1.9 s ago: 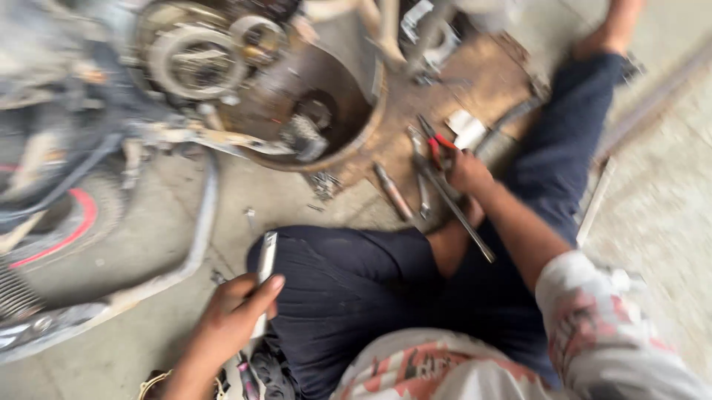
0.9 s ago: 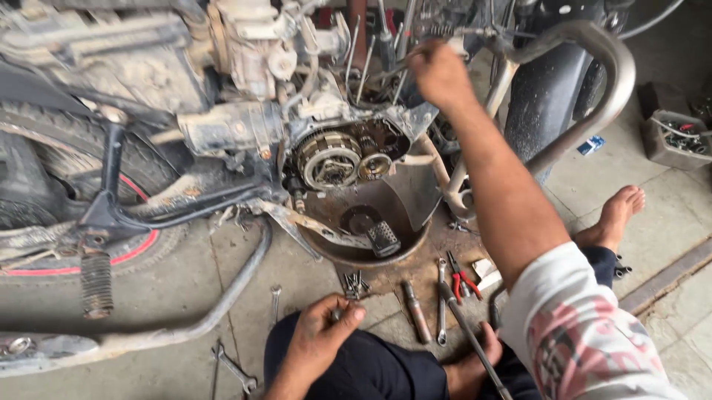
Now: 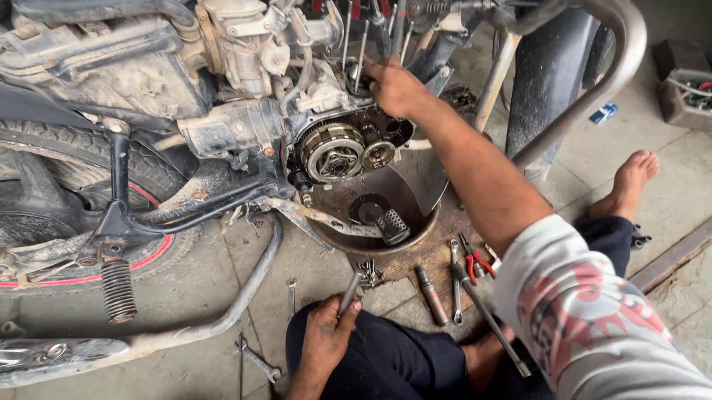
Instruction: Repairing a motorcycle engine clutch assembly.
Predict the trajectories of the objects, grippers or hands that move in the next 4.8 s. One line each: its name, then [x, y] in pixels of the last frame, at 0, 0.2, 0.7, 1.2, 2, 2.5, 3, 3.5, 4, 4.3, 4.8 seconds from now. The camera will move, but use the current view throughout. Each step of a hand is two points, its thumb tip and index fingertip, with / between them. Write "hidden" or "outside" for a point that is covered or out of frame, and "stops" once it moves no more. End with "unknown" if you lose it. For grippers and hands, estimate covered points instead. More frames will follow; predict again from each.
sliding T-handle bar: [346, 300] [338, 301] [325, 306] [420, 320] [407, 320] [396, 338] [394, 326] [410, 353] [407, 387] [384, 389] [385, 386]
long extension bar with socket: [489, 319] [489, 319] [498, 316] [577, 282] [540, 300] [547, 318] [563, 295] [569, 290] [532, 299] [486, 309] [473, 323]
left hand: [360, 305]/[358, 309] [350, 306]/[348, 305] [341, 292]/[338, 298] [439, 310]/[426, 319] [413, 298]/[412, 311] [381, 281]/[396, 311] [430, 326]/[425, 301] [449, 360]/[453, 335] outside/[429, 360] [360, 378]/[422, 359] [353, 387]/[410, 362]
right hand: [394, 101]/[381, 84] [449, 194]/[444, 186] [507, 344]/[510, 341] [510, 324]/[506, 302] [465, 313]/[463, 303] [443, 338]/[447, 325] [449, 323]/[454, 309] [675, 262]/[618, 277] [588, 247]/[572, 276] [537, 259]/[528, 286] [527, 289]/[516, 307]

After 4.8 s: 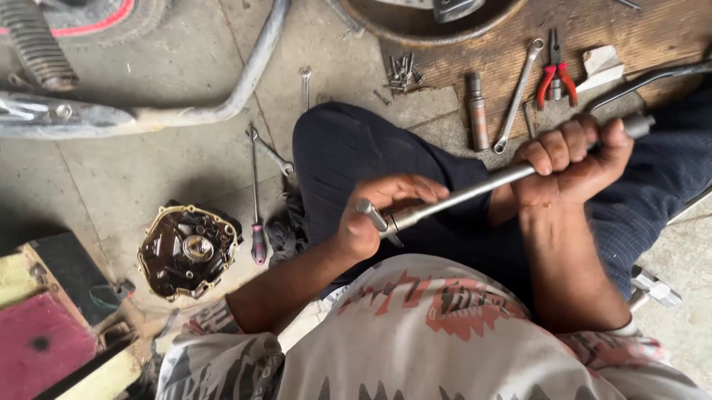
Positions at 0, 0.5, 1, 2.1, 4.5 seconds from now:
sliding T-handle bar: [382, 224] [503, 277] [519, 246] [527, 156] [511, 171]
long extension bar with socket: [523, 172] [509, 158] [501, 130] [508, 6] outside
left hand: [338, 224]/[421, 201] [496, 235]/[495, 183] [487, 218]/[488, 192] [431, 210]/[429, 178] [534, 171]/[520, 170]
right hand: [622, 134]/[589, 154] [526, 198]/[523, 144] [497, 222]/[480, 198] [537, 135]/[507, 65] [449, 187]/[480, 134]

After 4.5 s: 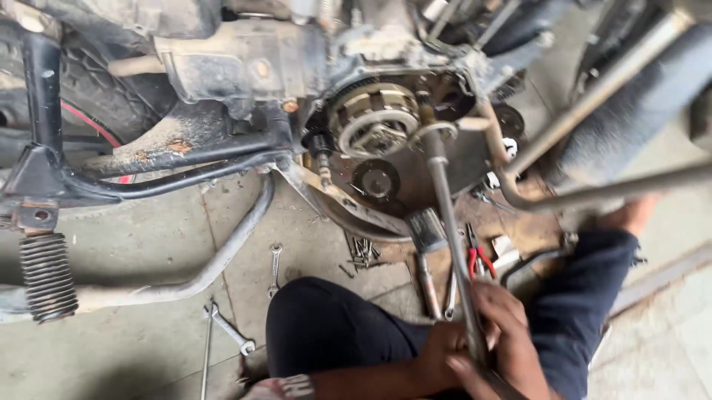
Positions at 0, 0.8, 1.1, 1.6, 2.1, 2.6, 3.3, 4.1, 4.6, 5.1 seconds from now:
sliding T-handle bar: [489, 378] [486, 363] [486, 360] [505, 372] [461, 369] [472, 363] [464, 393] [485, 366] [478, 377] [462, 379]
long extension bar with socket: [454, 239] [446, 229] [464, 249] [461, 260] [437, 233] [464, 258] [441, 255] [447, 247] [451, 252] [444, 249]
left hand: [500, 368]/[484, 361] [519, 362]/[548, 383] [425, 386]/outside [528, 335]/[560, 353] [493, 369]/[513, 375] [365, 303]/[357, 302] [457, 218]/[458, 206] [464, 209]/[465, 194] [460, 208]/[464, 192] [462, 224]/[464, 203]
right hand: outside/[473, 363] [483, 322]/[528, 297] [529, 317]/[627, 280] outside [480, 328]/[477, 304] [474, 365]/[485, 286] [465, 375]/[472, 315] [465, 355]/[466, 303] [477, 343]/[453, 300] [451, 354]/[474, 301]

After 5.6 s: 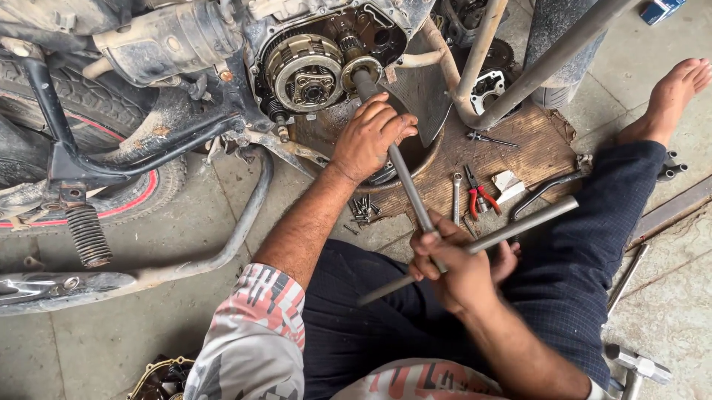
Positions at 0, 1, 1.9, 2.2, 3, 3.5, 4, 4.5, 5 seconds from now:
sliding T-handle bar: [467, 251] [466, 251] [451, 263] [444, 263] [474, 248] [435, 266] [457, 261] [444, 264] [425, 274]
left hand: [413, 137]/[413, 120] [411, 135]/[413, 117] [414, 138]/[413, 124] [412, 136]/[413, 121] [420, 153]/[417, 131] [419, 159]/[417, 140] [418, 152]/[418, 136] [419, 150]/[417, 130] [418, 156]/[417, 139]
right hand: [428, 235]/[413, 205] [439, 231]/[410, 206] [446, 240]/[412, 214] [449, 235]/[413, 210] [433, 235]/[411, 208] [422, 254]/[426, 205] [433, 244]/[410, 214] [434, 237]/[408, 211] [415, 255]/[428, 206]

